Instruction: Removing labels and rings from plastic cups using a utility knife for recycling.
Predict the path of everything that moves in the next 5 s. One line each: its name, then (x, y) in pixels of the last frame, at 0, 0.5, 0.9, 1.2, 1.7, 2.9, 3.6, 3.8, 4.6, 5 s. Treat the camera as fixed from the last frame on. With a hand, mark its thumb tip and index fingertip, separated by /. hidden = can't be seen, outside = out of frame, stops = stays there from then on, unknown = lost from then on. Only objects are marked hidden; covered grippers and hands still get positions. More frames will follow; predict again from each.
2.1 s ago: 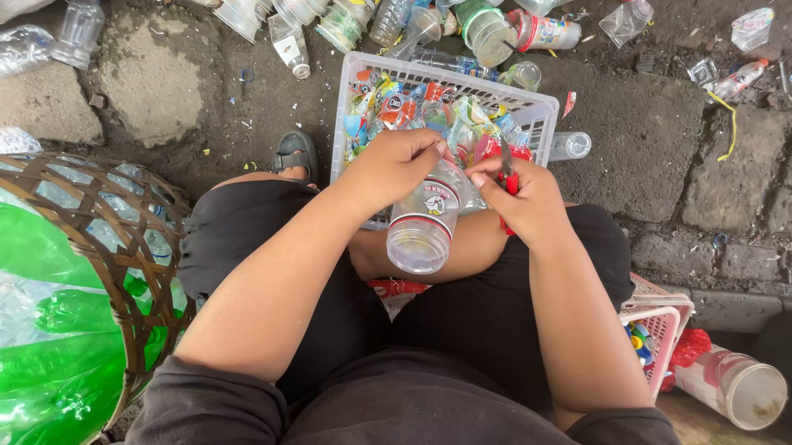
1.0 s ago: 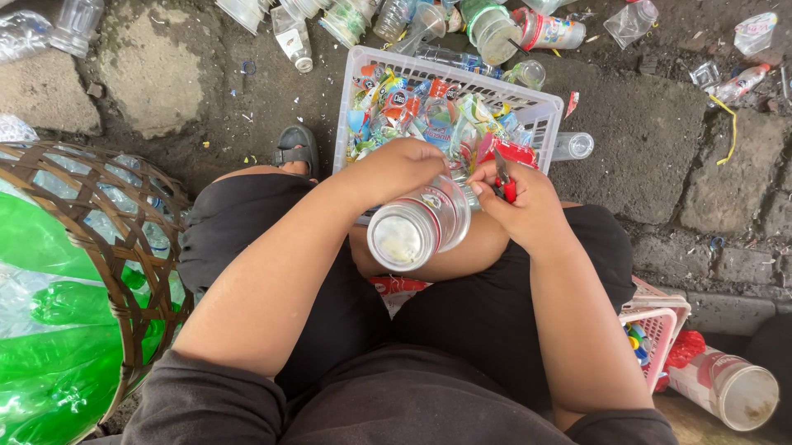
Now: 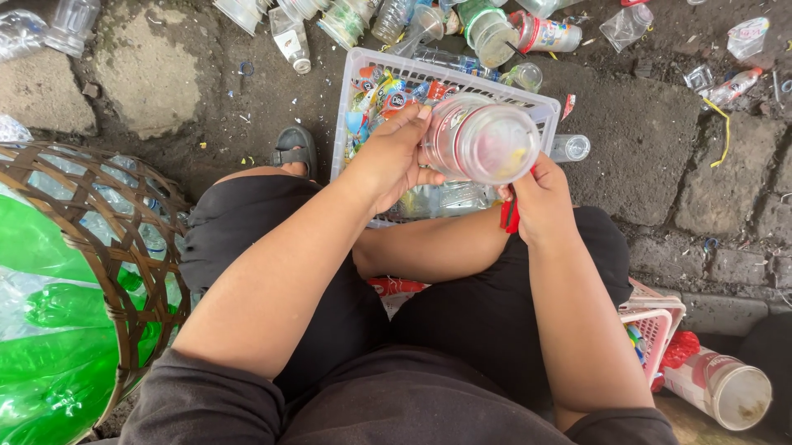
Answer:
stack of clear plastic cups with red rims: (478, 138) (480, 107) (458, 122) (456, 123) (452, 123) (446, 120) (424, 129) (431, 133) (464, 150) (457, 148)
red utility knife: (511, 208) (516, 191) (515, 191) (519, 192) (520, 189) (517, 183) (478, 185) (486, 184) (504, 198) (516, 196)
left hand: (422, 109)/(435, 120) (424, 119)/(442, 113) (464, 147)/(444, 81) (468, 153)/(431, 78) (464, 154)/(432, 81) (457, 149)/(420, 76) (384, 91)/(428, 109) (394, 92)/(423, 115) (479, 213)/(470, 100) (470, 201)/(454, 97)
right hand: (510, 157)/(503, 161) (508, 157)/(508, 156) (512, 165)/(512, 156) (511, 164)/(507, 151) (504, 164)/(503, 155) (507, 161)/(505, 158) (467, 187)/(472, 160) (477, 185)/(487, 163) (503, 166)/(500, 158) (535, 167)/(498, 186)

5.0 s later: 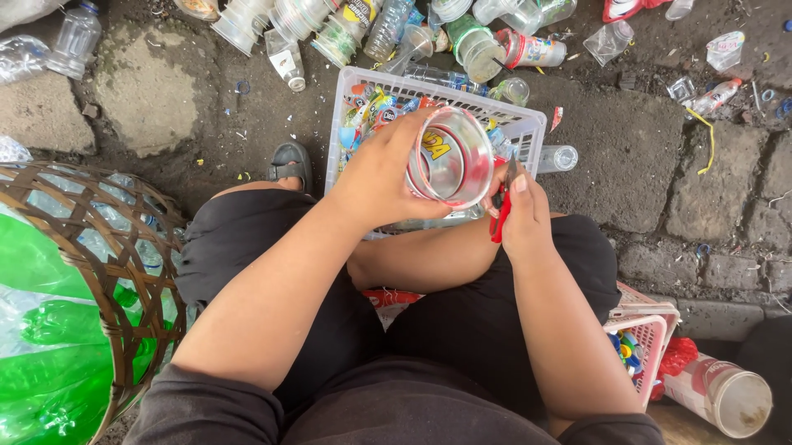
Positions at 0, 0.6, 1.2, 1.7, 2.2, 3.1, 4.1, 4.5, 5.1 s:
stack of clear plastic cups with red rims: (445, 157) (409, 187) (427, 225) (416, 197) (421, 236) (406, 296) (414, 307) (422, 199) (424, 149)
red utility knife: (505, 201) (460, 210) (473, 196) (468, 220) (479, 206) (457, 244) (456, 238) (477, 217) (450, 211)
left hand: (459, 208)/(440, 108) (403, 235)/(416, 167) (417, 267)/(447, 209) (409, 243)/(432, 178) (407, 280)/(438, 223) (385, 292)/(436, 307) (391, 308)/(439, 307) (437, 256)/(425, 168) (450, 161)/(395, 116)
right hand: (522, 173)/(487, 192) (460, 216)/(455, 209) (490, 182)/(463, 188) (478, 230)/(459, 229) (500, 188)/(467, 213) (480, 230)/(449, 244) (480, 218)/(440, 242) (489, 182)/(475, 176) (431, 218)/(453, 199)

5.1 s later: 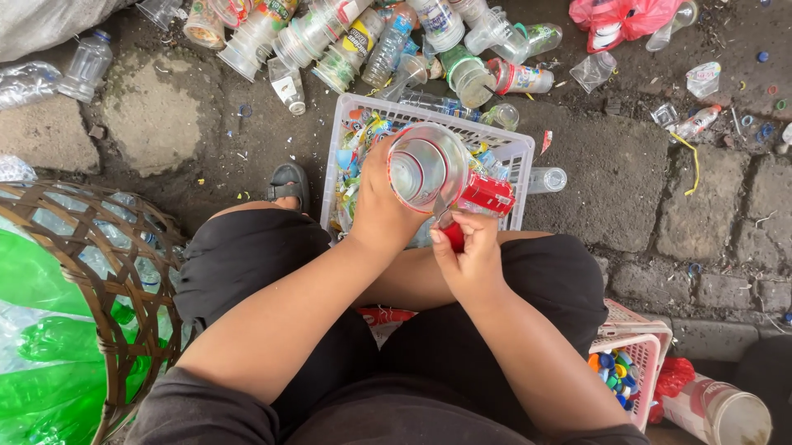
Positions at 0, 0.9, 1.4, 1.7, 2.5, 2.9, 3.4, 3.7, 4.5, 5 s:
stack of clear plastic cups with red rims: (424, 169) (416, 173) (408, 175) (418, 186) (417, 191) (418, 189) (419, 189) (415, 188) (408, 187) (411, 192)
red utility knife: (450, 229) (449, 239) (472, 235) (480, 226) (468, 237) (474, 229) (457, 239) (457, 245) (461, 230) (462, 231)
left hand: (449, 181)/(397, 139) (444, 181)/(388, 146) (435, 167)/(379, 142) (442, 180)/(395, 154) (431, 183)/(414, 162) (435, 183)/(411, 152) (437, 193)/(409, 152) (429, 193)/(406, 148) (415, 175)/(424, 157) (424, 190)/(414, 155)
right hand: (432, 235)/(453, 217) (431, 245)/(450, 227) (452, 240)/(471, 222) (463, 235)/(477, 217) (461, 248)/(471, 230) (460, 237)/(474, 219) (448, 246)/(459, 230) (445, 253)/(455, 236) (451, 240)/(461, 222) (452, 238)/(462, 222)

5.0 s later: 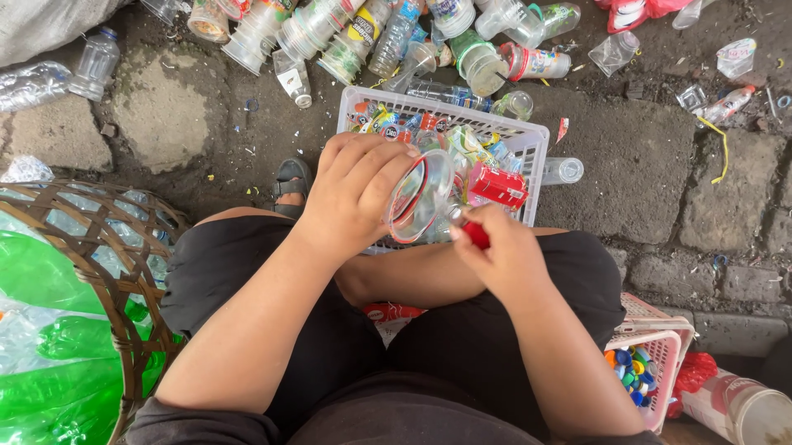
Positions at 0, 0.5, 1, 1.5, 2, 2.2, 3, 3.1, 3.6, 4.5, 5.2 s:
stack of clear plastic cups with red rims: (413, 193) (412, 193) (411, 186) (412, 186) (409, 189) (434, 249) (414, 218) (415, 217) (426, 233) (425, 212) (429, 212)
red utility knife: (469, 230) (464, 242) (465, 238) (468, 232) (467, 238) (488, 216) (465, 246) (465, 246) (508, 224) (493, 224) (482, 242)
left hand: (427, 190)/(415, 153) (426, 211)/(411, 148) (418, 221)/(404, 139) (413, 226)/(402, 139) (412, 237)/(408, 136) (422, 293)/(445, 199) (433, 254)/(416, 166) (433, 254)/(417, 168) (440, 276)/(431, 182) (446, 248)/(436, 169) (431, 267)/(434, 160)
right hand: (459, 237)/(469, 220) (456, 255)/(464, 238) (450, 248)/(460, 230) (450, 239)/(466, 222) (451, 243)/(466, 228) (477, 216)/(484, 209) (460, 260)/(457, 244) (458, 259)/(457, 242) (514, 230)/(494, 224) (466, 225)/(460, 218) (493, 248)/(468, 247)

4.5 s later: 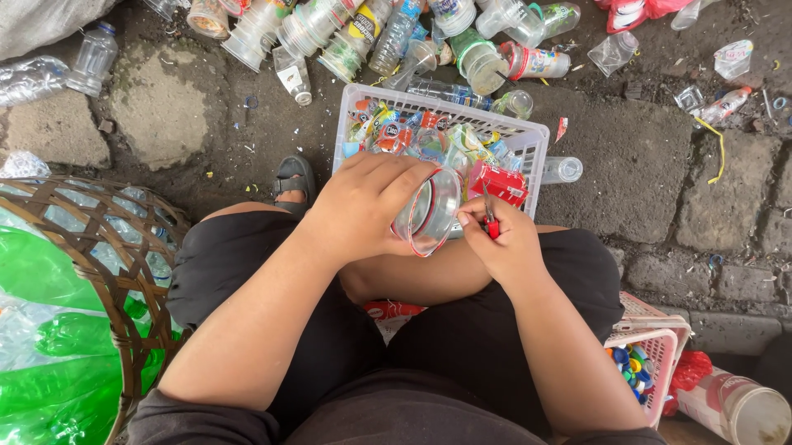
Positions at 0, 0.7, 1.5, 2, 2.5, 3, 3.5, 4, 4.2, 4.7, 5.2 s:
stack of clear plastic cups with red rims: (423, 208) (427, 208) (431, 221) (436, 218) (473, 255) (451, 251) (444, 244) (456, 246) (452, 224) (449, 224) (458, 230)
red utility knife: (490, 220) (479, 237) (483, 255) (489, 238) (526, 203) (511, 246) (510, 257) (525, 225) (517, 229) (506, 244) (519, 233)
left hand: (443, 243)/(434, 164) (429, 262)/(432, 156) (435, 280)/(437, 172) (455, 267)/(431, 168) (475, 312)/(475, 209) (455, 314)/(452, 200) (452, 305)/(449, 193) (458, 294)/(459, 197) (455, 268)/(454, 180) (441, 274)/(454, 190) (461, 288)/(464, 192)
right hand: (463, 221)/(458, 214) (490, 243)/(465, 243) (514, 251)/(465, 263) (520, 221)/(474, 252) (561, 182)/(502, 213) (526, 228)/(484, 255) (539, 236)/(496, 265) (578, 216)/(497, 210) (492, 217)/(491, 201) (487, 214)/(489, 227) (501, 203)/(503, 200)

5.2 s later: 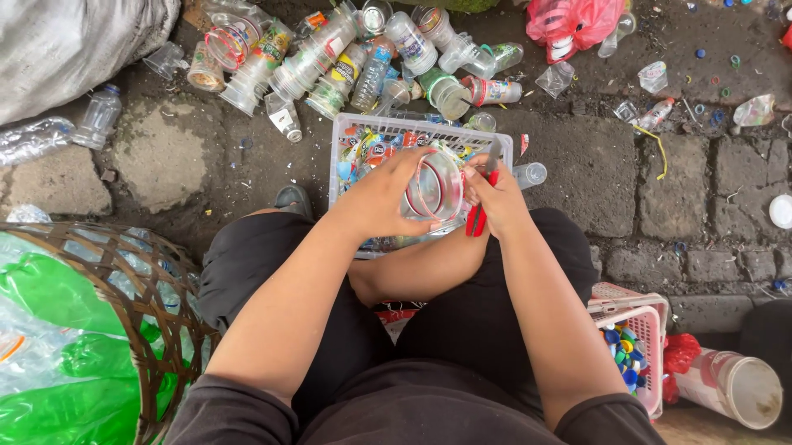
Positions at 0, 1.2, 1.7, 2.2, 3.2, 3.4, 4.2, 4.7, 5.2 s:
stack of clear plastic cups with red rims: (432, 189) hidden hidden (404, 195) (372, 141) (371, 144) (367, 143) (372, 150) (372, 149)
red utility knife: (484, 193) hidden (379, 129) (442, 182) (420, 181) (411, 189) (408, 185) (409, 185) (409, 193)

